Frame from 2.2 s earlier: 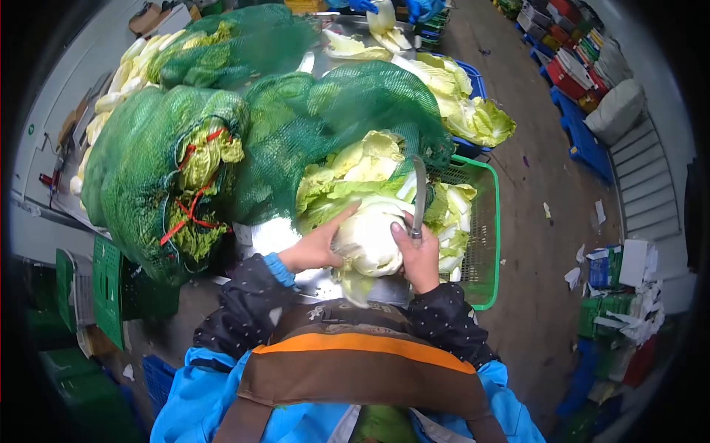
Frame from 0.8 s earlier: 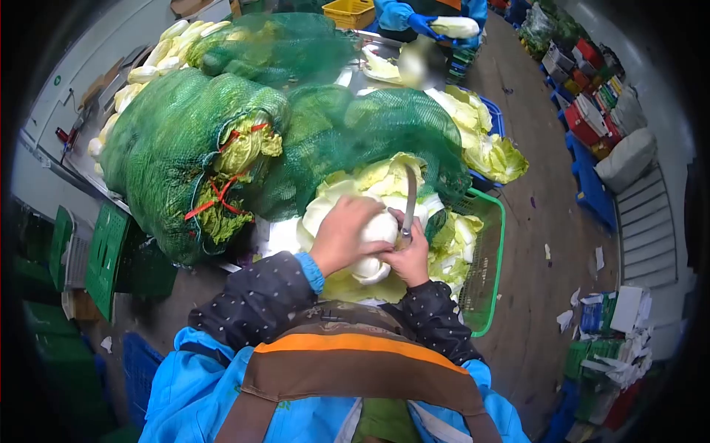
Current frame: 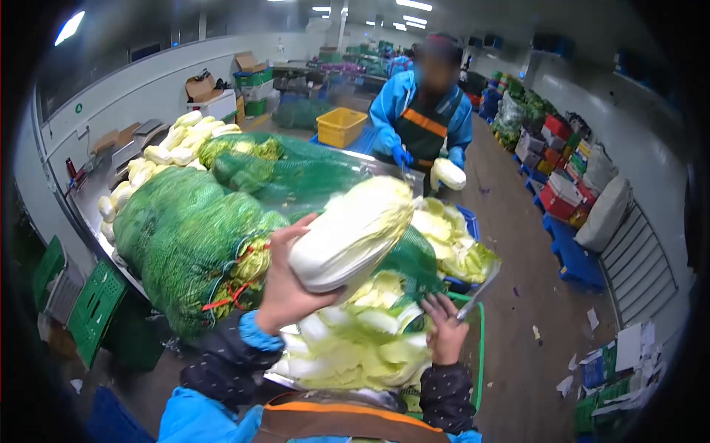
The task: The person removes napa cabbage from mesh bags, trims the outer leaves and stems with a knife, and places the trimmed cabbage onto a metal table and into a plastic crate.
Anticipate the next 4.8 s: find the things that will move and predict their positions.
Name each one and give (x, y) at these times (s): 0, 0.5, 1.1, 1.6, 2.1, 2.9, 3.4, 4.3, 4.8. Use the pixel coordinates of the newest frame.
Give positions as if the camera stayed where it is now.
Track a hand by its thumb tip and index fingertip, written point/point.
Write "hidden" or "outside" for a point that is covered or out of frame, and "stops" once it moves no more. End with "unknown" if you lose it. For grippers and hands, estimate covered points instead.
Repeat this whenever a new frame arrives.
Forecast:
curved knife with wooden handle: (470, 303) (411, 298) (440, 283) (420, 298) (432, 309) (430, 315) (428, 318) (410, 331) (434, 327)
napa cabbage: (353, 234) (371, 285) (353, 308) (394, 296) (405, 306) (410, 312) (400, 318) (386, 328) (382, 323)
cabbage leaf: hidden hidden (400, 297) (374, 252) hidden hidden hidden hidden hidden
left hand: (344, 290)/(310, 235) (376, 327)/(349, 282) (332, 307)/(348, 313) (381, 310)/(369, 294) (382, 313)/(376, 306) (412, 331)/(394, 319) (390, 314)/(371, 273) (368, 331)/(365, 338) (373, 319)/(371, 316)
right hand: (431, 313)/(436, 297) (373, 314)/(383, 299) (405, 309)/(422, 289) (390, 324)/(397, 308) (402, 330)/(403, 316) (403, 342)/(391, 334) (406, 332)/(401, 327) (389, 340)/(385, 337) (404, 338)/(406, 333)

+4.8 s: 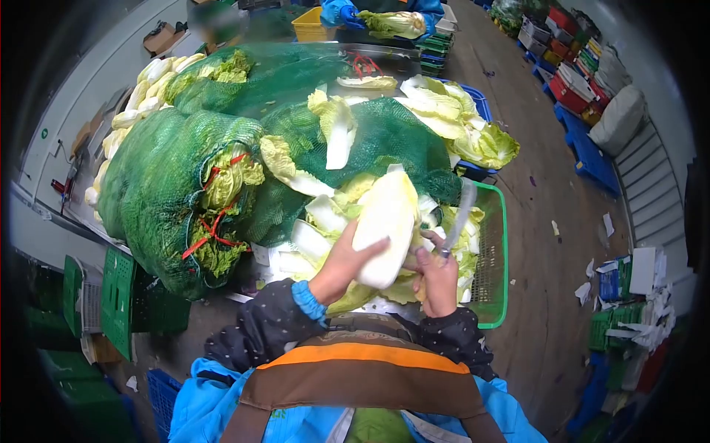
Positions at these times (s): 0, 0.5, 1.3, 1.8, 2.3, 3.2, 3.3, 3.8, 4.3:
curved knife with wooden handle: (455, 229) (426, 244) (440, 232) (415, 242) (428, 245) (308, 209) (279, 193) (187, 170) (169, 194)
napa cabbage: (386, 229) (392, 235) (383, 237) (386, 241) (400, 264) (265, 327) (187, 319) (76, 234) (85, 191)
left hand: (373, 226)/(372, 220) (380, 249)/(374, 231) (375, 197)/(405, 211) (384, 253)/(370, 227) (258, 204)/(254, 175) (232, 357)/(239, 317) (164, 347)/(177, 309) (71, 232)/(76, 226) (79, 188)/(85, 186)
right hand: (418, 247)/(419, 238) (405, 247)/(401, 240) (427, 244)/(412, 235) (413, 237)/(388, 238) (409, 292)/(415, 249) (319, 283)/(296, 252) (280, 255)/(272, 237) (179, 212)/(186, 203) (165, 210)/(168, 204)

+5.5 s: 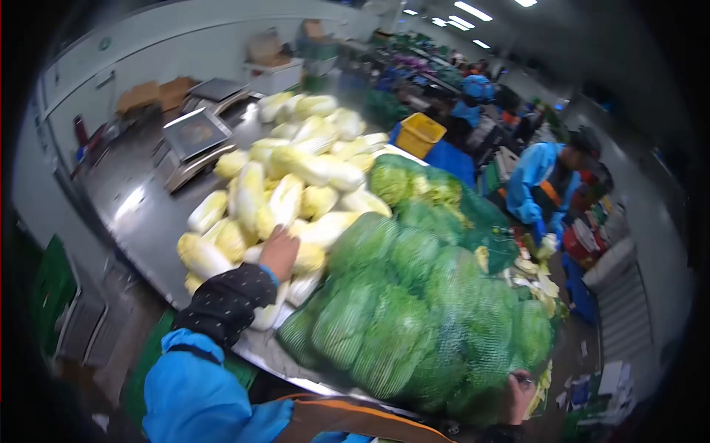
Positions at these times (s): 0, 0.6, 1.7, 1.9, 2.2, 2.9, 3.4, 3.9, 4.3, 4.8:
curved knife with wooden handle: (524, 382) (488, 308) hidden hidden (471, 321) (489, 348) (483, 388) outside (540, 410) (542, 374)
napa cabbage: (291, 256) (448, 307) (501, 313) (496, 325) (430, 370) (207, 214) hidden hidden hidden hidden
heap of loose cabbage leaves: (538, 389) (538, 389) (538, 389) (538, 389) (538, 389) (538, 389) (538, 389) (538, 389) (538, 389) (547, 366)
cabbage leaf: hidden hidden (377, 301) (433, 238) (443, 248) stops
left hand: (288, 263)/(293, 245) (458, 297)/(440, 254) (423, 259)/(435, 254) (461, 233)/(424, 197) (412, 356)/(424, 342) (211, 219)/(196, 211) (238, 295)/(234, 275) (513, 411)/(525, 391) (526, 389)/(539, 373) (533, 384)/(530, 367)
right hand: (511, 377)/(517, 373) (466, 348)/(456, 304) (517, 338)/(493, 312) (517, 350)/(493, 324) (484, 346)/(449, 338) (480, 362)/(470, 358) (453, 408)/(449, 404) outside (535, 415)/(531, 402) (536, 377)/(535, 368)

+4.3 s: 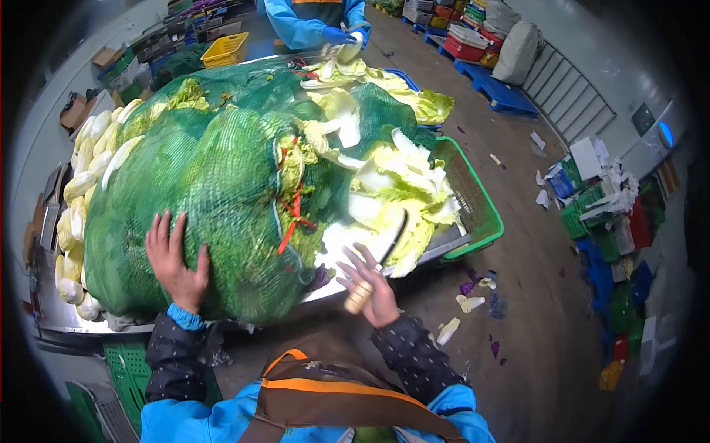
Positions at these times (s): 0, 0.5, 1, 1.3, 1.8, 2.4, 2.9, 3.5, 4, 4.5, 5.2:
curved knife with wooden handle: (384, 256) (417, 186) (395, 140) (381, 112) (409, 13) (338, 101) (334, 105) (337, 114) (361, 121) (430, 132) hidden
half-empty green mesh bag: (366, 127) (366, 127) (366, 127) (363, 131) (363, 93) (346, 115) (344, 123) (340, 136) (344, 133) (387, 148) (383, 123)
heap of loose cabbage leaves: (399, 205) (418, 186) (431, 180) (437, 181) stops
left hand: (201, 245)/(181, 214) (198, 233)/(180, 211) (397, 168)/(392, 154) (371, 204)/(361, 208) (343, 93)/(341, 92) (294, 118)/(289, 121) (305, 114)/(295, 118) (321, 127)/(305, 134) (352, 124)/(345, 128) (405, 129)/(402, 129) (433, 176)/(423, 139)
right hand: (364, 271)/(355, 248) (405, 195)/(403, 183) (449, 142)/(440, 143) (374, 122)/(367, 119) (403, 31)/(390, 27) (332, 110)/(327, 111) (330, 114)/(325, 118) (337, 122)/(334, 126) (357, 139)/(359, 136) (422, 133)/(422, 131) (464, 151)/(455, 159)

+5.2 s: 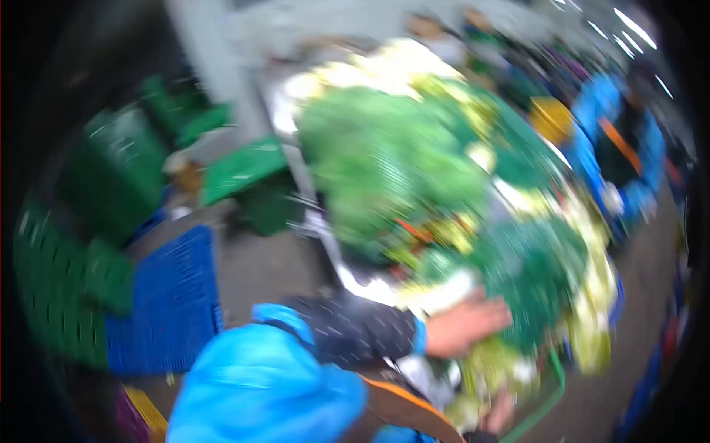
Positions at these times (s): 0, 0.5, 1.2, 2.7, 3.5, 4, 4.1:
curved knife with wooden handle: hidden hidden hidden (498, 352) (481, 386) (478, 377) (477, 380)
napa cabbage: (484, 374) (484, 374) (447, 352) (465, 337) (472, 357) stops
left hand: (470, 345)/(505, 316) (458, 289)/(480, 272) (403, 373)/(431, 333) (450, 360)/(470, 334) (441, 368)/(467, 335) stops
right hand: (507, 371)/(501, 368) (483, 383)/(503, 373) (468, 374)/(480, 366) (489, 351)/(500, 341) (471, 396)/(479, 391) (471, 387)/(480, 383) (470, 390)/(477, 384)

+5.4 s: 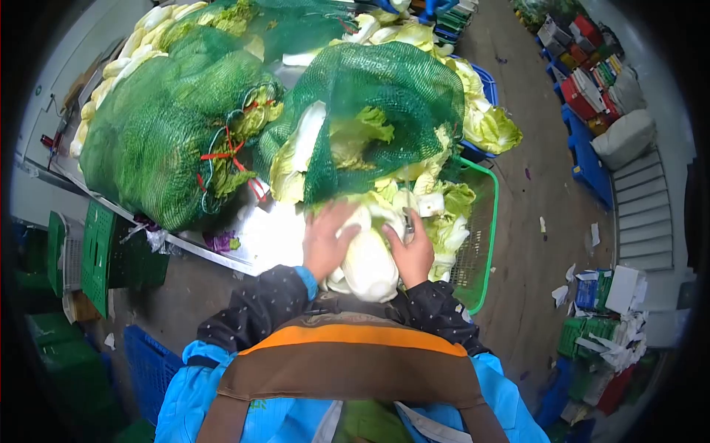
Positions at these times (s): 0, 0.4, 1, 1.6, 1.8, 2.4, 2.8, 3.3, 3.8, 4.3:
curved knife with wooden handle: (408, 223) (401, 210) (417, 180) (395, 192) (418, 202) (500, 134) (451, 170) (476, 169) (471, 174) (458, 171)
napa cabbage: (368, 257) (360, 253) (376, 248) (353, 210) (346, 201) (354, 133) (383, 214) (425, 178) (432, 184) (392, 184)
cabbage leaf: hidden hidden hidden hidden hidden hidden hidden hidden (313, 149) (237, 175)
left hand: (355, 227)/(353, 203) (344, 216)/(352, 198) (389, 276)/(395, 223) (362, 221)/(360, 168) (340, 235)/(350, 176) (312, 89)/(360, 26) (394, 191)/(398, 155) (405, 150)/(380, 99) (334, 141)/(312, 101) (393, 198)/(402, 149)
right hand: (386, 229)/(409, 210) (379, 213)/(399, 205) (398, 190)/(399, 187) (361, 230)/(381, 200) (383, 223)/(398, 212) (464, 184)/(460, 130) (401, 246)/(399, 189) (458, 187)/(443, 166) (465, 180)/(435, 169) (460, 208)/(427, 183)

